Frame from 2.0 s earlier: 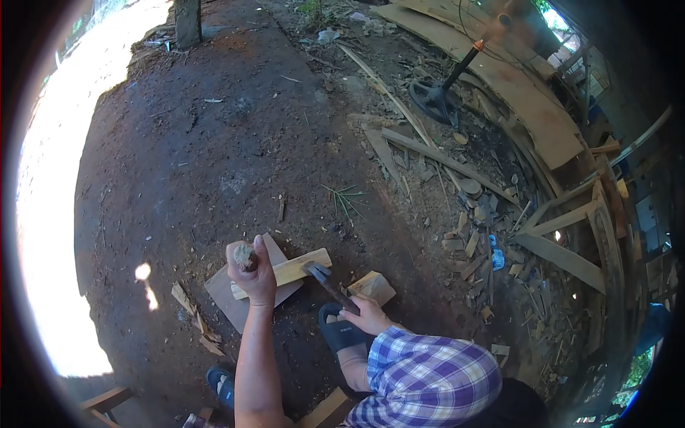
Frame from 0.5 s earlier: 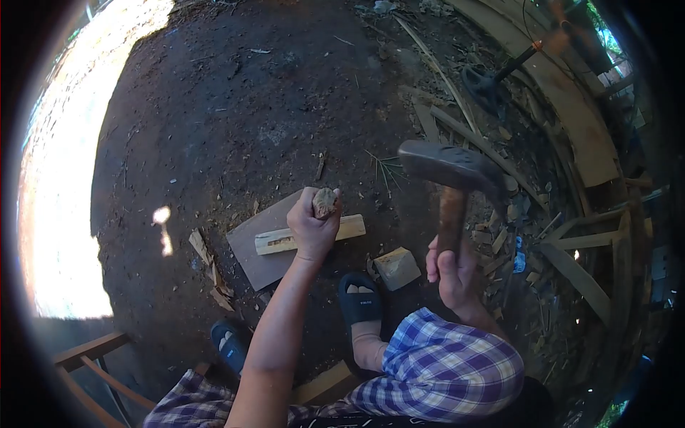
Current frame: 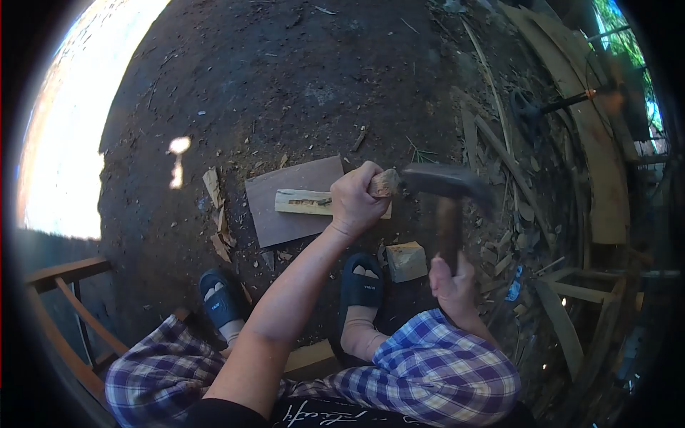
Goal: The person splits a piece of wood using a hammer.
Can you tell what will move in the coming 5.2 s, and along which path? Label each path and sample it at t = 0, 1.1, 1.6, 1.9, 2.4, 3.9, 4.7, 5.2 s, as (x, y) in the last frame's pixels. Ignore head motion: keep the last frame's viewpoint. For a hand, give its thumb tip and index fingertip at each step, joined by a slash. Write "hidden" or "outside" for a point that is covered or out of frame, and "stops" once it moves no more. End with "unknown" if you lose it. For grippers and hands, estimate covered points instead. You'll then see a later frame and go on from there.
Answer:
claw hammer with wooden handle: (449, 219) (451, 226) (538, 234) (506, 210) (519, 253) (418, 249) (407, 254) (405, 253)
chisel with wooden handle: (359, 190) (368, 193) (370, 195) (370, 194) (369, 197) (265, 146) (268, 192) (317, 203)
left hand: (389, 183)/(377, 178) (399, 185)/(387, 180) (399, 190)/(387, 183) (399, 189)/(388, 182) (394, 192)/(384, 185) (296, 116)/(286, 120) (283, 200)/(277, 196) (331, 216)/(322, 194)
right hand: (471, 265)/(458, 263) (467, 256)/(446, 265) (500, 247)/(476, 257) (481, 242)/(464, 255) (485, 264)/(467, 262) (414, 268)/(411, 280) (404, 271)/(401, 279) (402, 274)/(401, 282)

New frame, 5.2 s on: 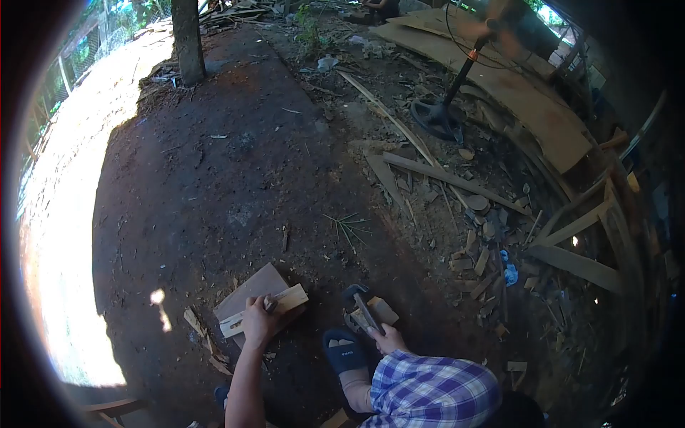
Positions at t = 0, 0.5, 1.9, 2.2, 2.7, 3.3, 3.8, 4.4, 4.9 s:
claw hammer with wooden handle: (365, 311) (365, 312) (365, 314) (375, 329) (365, 314) (364, 315) (380, 263) (359, 281) (372, 263)
chisel with wooden handle: (264, 307) (276, 296) (303, 299) (305, 307) (276, 308) (271, 307) (277, 300) stops
left hand: (280, 313)/(266, 299) (297, 301)/(281, 288) (332, 285)/(318, 282) (333, 299)/(320, 293) (298, 294)/(283, 292) (289, 283)/(277, 293) (293, 282)/(281, 288) stops
right hand: (370, 330)/(375, 336) (370, 331)/(374, 334) (367, 329)/(373, 333) (365, 330)/(372, 335) (366, 330)/(371, 334) (365, 329)/(370, 335) (381, 291)/(378, 299) (370, 316)/(372, 311) (373, 304)/(376, 306)

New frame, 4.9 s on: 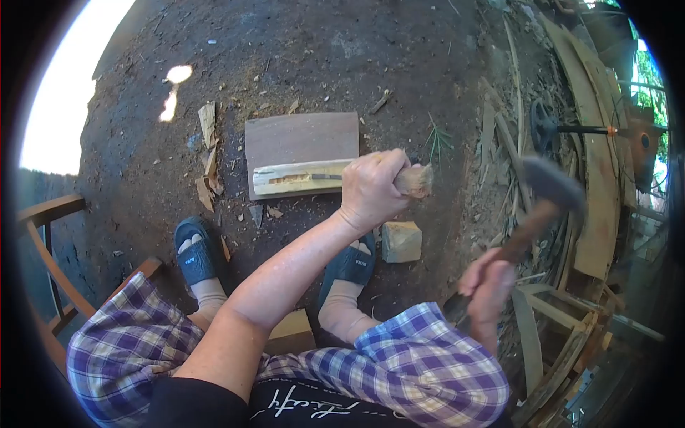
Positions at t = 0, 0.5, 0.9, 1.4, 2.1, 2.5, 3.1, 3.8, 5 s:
claw hammer with wooden handle: (528, 230) (575, 289) (535, 264) (500, 225) (512, 248) (464, 223) (465, 227) (512, 228) (451, 207)
chisel with wooden handle: (378, 179) (378, 179) (376, 179) (374, 180) (395, 183) (391, 174) (405, 176) (384, 174) (358, 175)
left hand: (417, 170)/(399, 170) (414, 174)/(400, 170) (412, 178)/(399, 172) (412, 179)/(398, 174) (428, 187)/(415, 178) (427, 173)/(411, 165) (433, 177)/(422, 170) (416, 175)/(403, 167) (396, 175)/(383, 168)
right hand: (504, 269)/(483, 264) (534, 295)/(504, 275) (510, 284)/(488, 272) (501, 256)/(486, 257) (482, 257)/(480, 249) (449, 243)/(441, 236) (464, 245)/(458, 235) (514, 250)/(502, 232) (453, 227)/(444, 222)

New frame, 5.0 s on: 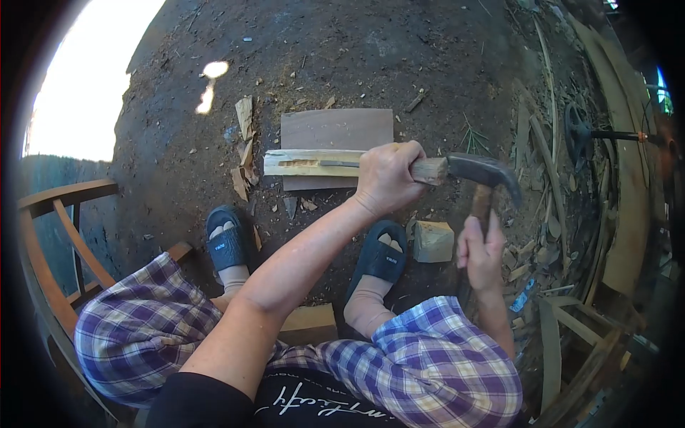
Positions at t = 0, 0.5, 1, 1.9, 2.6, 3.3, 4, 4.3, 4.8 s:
claw hammer with wooden handle: (482, 203) (552, 229) (528, 231) (507, 229) (502, 212) (500, 217) (479, 214) (567, 254) (481, 214)
chisel with wooden handle: (391, 168) (382, 168) (376, 170) (411, 177) (406, 171) (402, 169) (399, 170) (399, 170) (393, 173)
left hand: (429, 169)/(416, 162) (419, 173)/(407, 165) (417, 173)/(401, 165) (446, 184)/(437, 176) (442, 175)/(431, 166) (439, 173)/(428, 162) (437, 169)/(427, 161) (436, 173)/(426, 165) (433, 178)/(422, 170)
right hand: (482, 223)/(475, 219) (544, 236)/(516, 224) (506, 238)/(487, 230) (516, 248)/(499, 247) (511, 240)/(489, 231) (564, 263)/(517, 240) (570, 286)/(529, 246) (566, 287)/(535, 252) (540, 248)/(495, 235)

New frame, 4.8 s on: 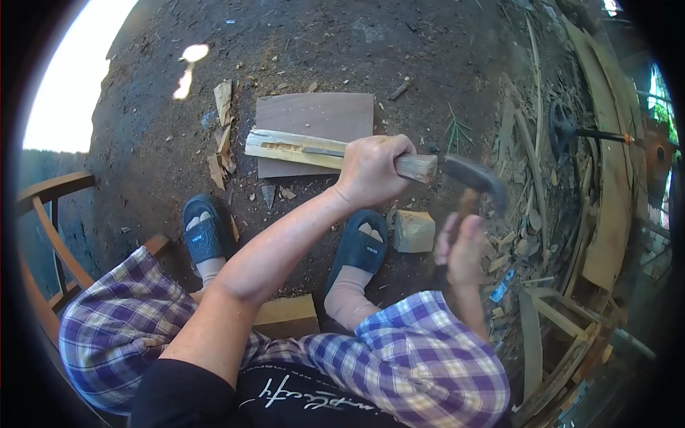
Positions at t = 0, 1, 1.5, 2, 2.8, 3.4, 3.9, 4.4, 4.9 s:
claw hammer with wooden handle: (467, 207) (462, 222) (444, 229) (415, 208) (376, 182) (381, 183) (410, 203) (402, 206) (413, 211)
chisel with wooden handle: (377, 162) (357, 169) (238, 92) (280, 143) (251, 146) (265, 150) (274, 143) (315, 147) (339, 89)
long pale wood piece with groove: (309, 150) (309, 150) (309, 150) (315, 151) (316, 155) (310, 153) (310, 150) (344, 143) (346, 147)
left hand: (418, 168)/(407, 160) (393, 183)/(393, 172) (235, 42)/(235, 55) (302, 147)/(281, 145) (269, 135)/(264, 139) (286, 144)/(272, 139) (299, 131)/(252, 113) (359, 154)/(365, 115) (380, 59)/(362, 66)
right hand: (527, 242)/(481, 228) (473, 230)/(442, 237) (455, 233)/(429, 244) (419, 213)/(403, 226) (372, 187)/(378, 191) (377, 192)/(379, 200) (404, 211)/(398, 212) (399, 222)/(394, 214) (409, 226)/(404, 220)

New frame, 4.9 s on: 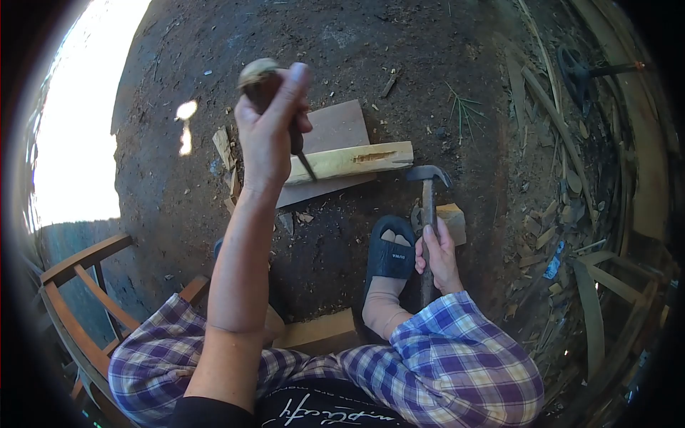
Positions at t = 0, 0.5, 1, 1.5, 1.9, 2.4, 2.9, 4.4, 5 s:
claw hammer with wooden handle: (429, 209) (434, 205) (430, 203) (421, 170) (192, 156) (90, 163) (193, 220) (348, 231) (450, 208)
chisel with wooden handle: (283, 120) (300, 141) (290, 156) (279, 171) (289, 169) (289, 166) (292, 165) (350, 91) (349, 144)
long pale wood piece with groove: (348, 162) (348, 162) (348, 162) (348, 162) (348, 162) (348, 162) (348, 162) hidden (318, 162)
left hand: (307, 75)/(301, 87) (298, 105)/(297, 127) (282, 122)/(285, 137) (284, 140)/(275, 150) (303, 146)/(294, 154) (302, 145)/(300, 155) (304, 145)/(300, 153) (381, 86)/(368, 79) (378, 134)/(364, 129)
right hand: (427, 226)/(422, 220) (433, 226)/(427, 217) (429, 225)/(424, 215) (420, 210)/(423, 186) (242, 248)/(264, 198) (156, 278)/(178, 240) (208, 253)/(228, 216) (361, 255)/(364, 255) (448, 228)/(446, 236)

